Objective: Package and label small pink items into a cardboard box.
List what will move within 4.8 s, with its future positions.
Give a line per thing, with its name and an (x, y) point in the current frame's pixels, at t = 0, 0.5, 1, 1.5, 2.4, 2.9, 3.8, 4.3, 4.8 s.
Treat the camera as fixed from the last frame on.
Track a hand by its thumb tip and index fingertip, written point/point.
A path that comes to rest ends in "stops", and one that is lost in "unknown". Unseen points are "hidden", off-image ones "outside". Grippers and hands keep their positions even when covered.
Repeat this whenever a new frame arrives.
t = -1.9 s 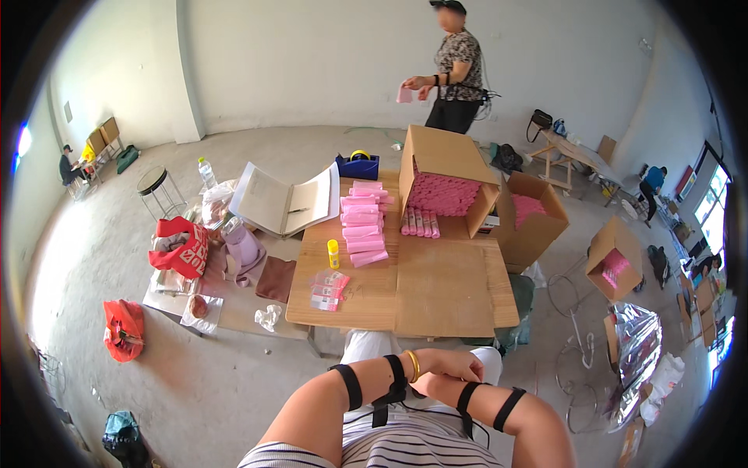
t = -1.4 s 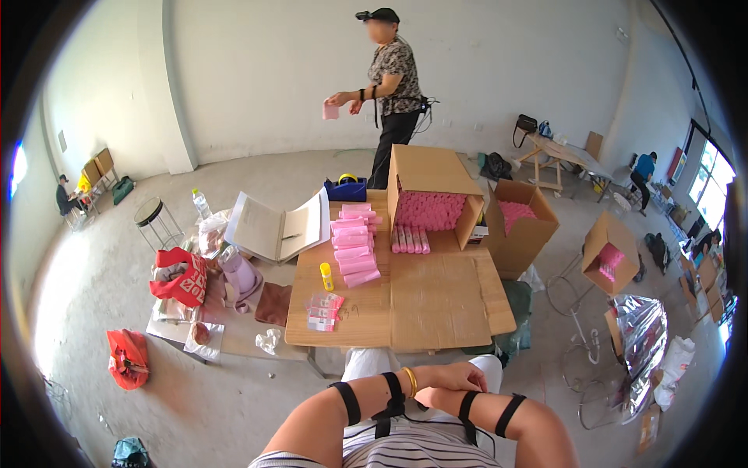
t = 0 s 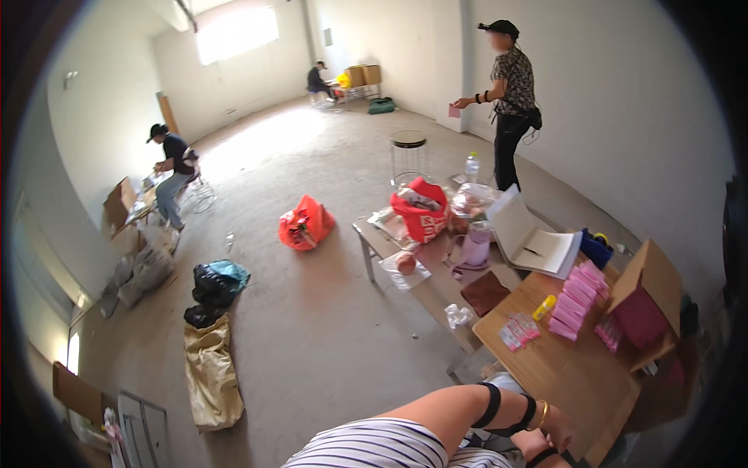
left hand: (552, 455)/(557, 450) (586, 383)/(588, 375) (571, 407)/(566, 411) (604, 449)/(609, 435) outside (603, 465)/(614, 461) (593, 446)/(594, 443) (596, 448)/(599, 444) (593, 449)/(600, 444)
right hand: (514, 450)/(518, 440) (525, 337)/(529, 328) (697, 336)/(689, 329) (703, 342)/(697, 334) unknown

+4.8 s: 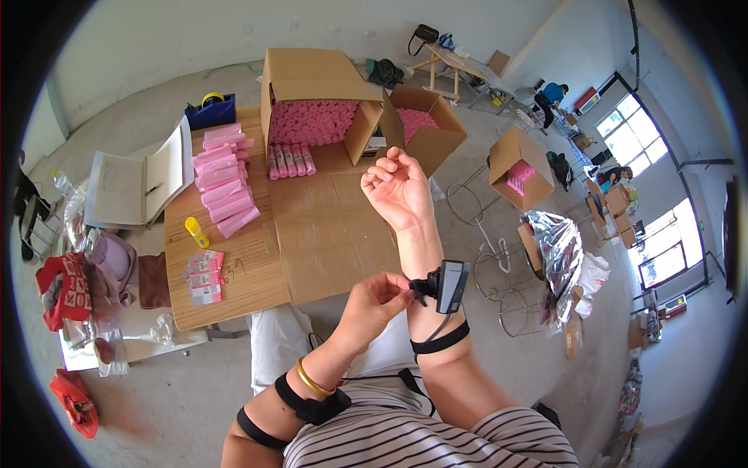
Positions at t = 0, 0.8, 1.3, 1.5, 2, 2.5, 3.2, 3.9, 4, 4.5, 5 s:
left hand: (409, 297)/(409, 286) (409, 294)/(420, 287) (404, 300)/(407, 291) (411, 307)/(406, 302) (422, 307)/(422, 307) (412, 312)/(412, 314) (401, 316)/(396, 309) (393, 311)/(385, 308) (401, 315)/(393, 311) (394, 309)/(388, 306) (403, 316)/(397, 310)
right hand: (399, 153)/(397, 154) (386, 164)/(385, 167) (388, 163)/(386, 165) (399, 159)/(398, 161) (402, 156)/(397, 160) (384, 158)/(378, 162) (361, 162)/(348, 173) (363, 173)/(350, 179) (368, 173)/(357, 178) (376, 174)/(365, 178) (395, 164)/(383, 169)

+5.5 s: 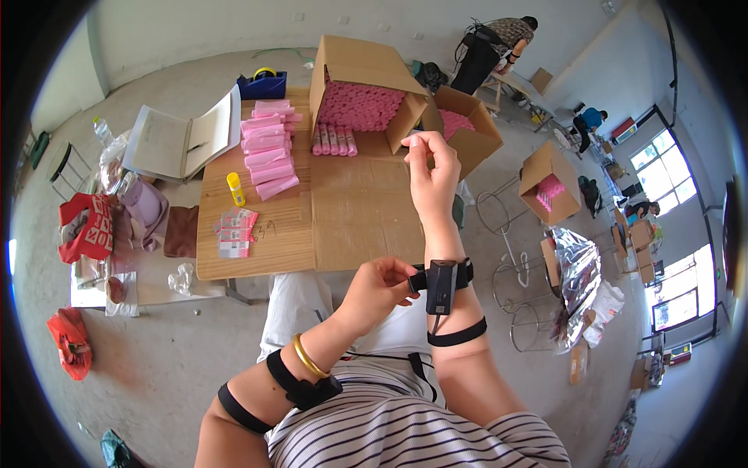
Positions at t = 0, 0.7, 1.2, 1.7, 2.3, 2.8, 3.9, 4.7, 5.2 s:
left hand: (417, 282)/(414, 276) (429, 278)/(427, 274) (432, 276)/(438, 278) (432, 274)/(432, 270) (392, 268)/(395, 270) (411, 281)/(401, 251) (416, 267)/(412, 243) (251, 234)/(249, 233) (231, 250)/(227, 247)
right hand: (412, 140)/(410, 147) (432, 123)/(417, 128) (464, 129)/(461, 130) unknown

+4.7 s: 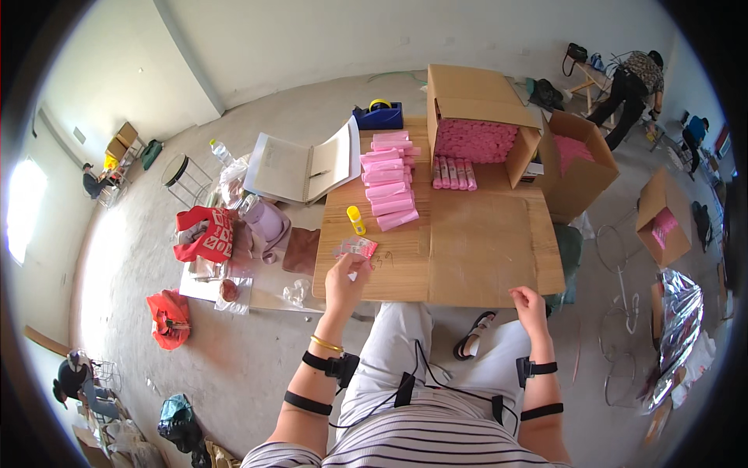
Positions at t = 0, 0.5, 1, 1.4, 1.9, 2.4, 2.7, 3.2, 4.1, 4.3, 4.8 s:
white-backed pink label sheets: (359, 250) (359, 250) (357, 256) (361, 257) (362, 258) (368, 254) (410, 267) (465, 291) (455, 292) (443, 284) (453, 297)
white-backed pink label sheet: hidden hidden hidden hidden hidden hidden (360, 259) (364, 257) (393, 254) (425, 262) (444, 273)
left hand: (366, 265)/(364, 264) (347, 274)/(343, 271) (365, 273)/(343, 259) (368, 276)/(354, 266) (366, 272)/(359, 270) (360, 263)/(360, 251) (400, 279)/(402, 259) (373, 271)/(360, 255) (384, 266)/(379, 261) (416, 282)/(421, 270) (441, 296)/(444, 283)
right hand: (515, 293)/(513, 293) (501, 295)/(498, 294) (489, 295)/(487, 294) (489, 300)/(488, 299) unknown

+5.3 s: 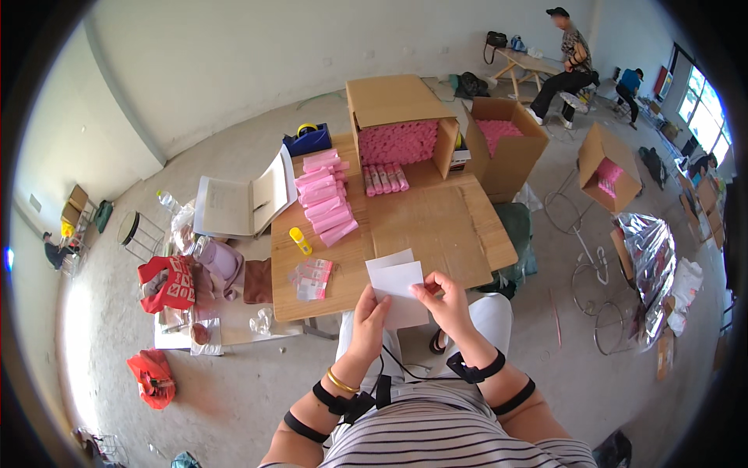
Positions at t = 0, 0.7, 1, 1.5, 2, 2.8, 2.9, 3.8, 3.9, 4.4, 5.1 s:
white-backed pink label sheets: (399, 295) (398, 296) (398, 296) (400, 306) (412, 314) (408, 303) (408, 303) (415, 300) stops
white-backed pink label sheet: (390, 275) (393, 286) (395, 292) (399, 303) (411, 311) (407, 300) (407, 300) (414, 297) stops
left hand: (389, 298)/(391, 282) (390, 297)/(389, 284) (392, 299)/(391, 285) (394, 310)/(394, 297) (406, 318)/(406, 308) (388, 322)/(381, 313) (388, 321)/(382, 313) (409, 327)/(407, 306) stops
right hand: (413, 288)/(421, 290) (420, 292)/(428, 283) (416, 292)/(415, 289) (416, 303)/(416, 303) (423, 308)/(424, 312) (418, 299)/(420, 301) (418, 299)/(420, 301) (426, 296)/(432, 292) stops

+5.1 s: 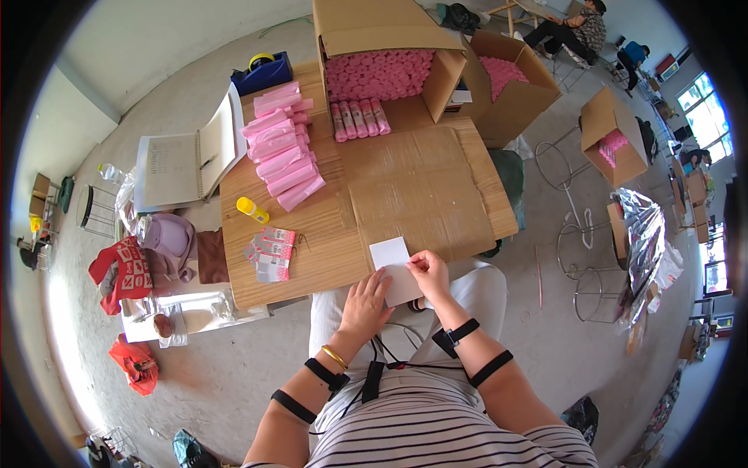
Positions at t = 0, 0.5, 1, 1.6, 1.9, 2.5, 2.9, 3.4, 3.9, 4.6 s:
yellow glue stick: (254, 211) (254, 211) (254, 211) (254, 211) (254, 211) (254, 211) (252, 212) (334, 214) (353, 224) (372, 234)
yellow glue stick cap: (244, 205) (244, 205) (244, 205) (244, 205) (244, 205) (244, 205) (246, 202) (325, 211) (336, 215) (317, 218)
white-backed pink label sheets: (394, 270) (393, 270) (393, 270) (394, 271) (393, 270) (404, 285) (402, 278) (399, 269) stops
white-backed pink label sheet: (393, 269) (393, 269) (393, 269) (394, 269) (393, 269) (404, 285) (402, 278) (399, 269) stops
left hand: (390, 308)/(388, 279) (386, 306)/(387, 279) (383, 306)/(386, 280) (386, 307)/(387, 280) (387, 308)/(385, 275) (399, 307)/(394, 278) (409, 295)/(412, 279) (399, 299)/(396, 274) (403, 302)/(396, 274) (395, 299)/(392, 271)
right hand: (408, 263)/(412, 261) (406, 263)/(411, 262) (406, 264)/(411, 261) (407, 264)/(412, 261) (405, 264)/(411, 261) (299, 218)/(302, 206) (258, 210)/(261, 199) (332, 218)/(345, 213) (337, 222)/(356, 215) (371, 222)/(368, 217)

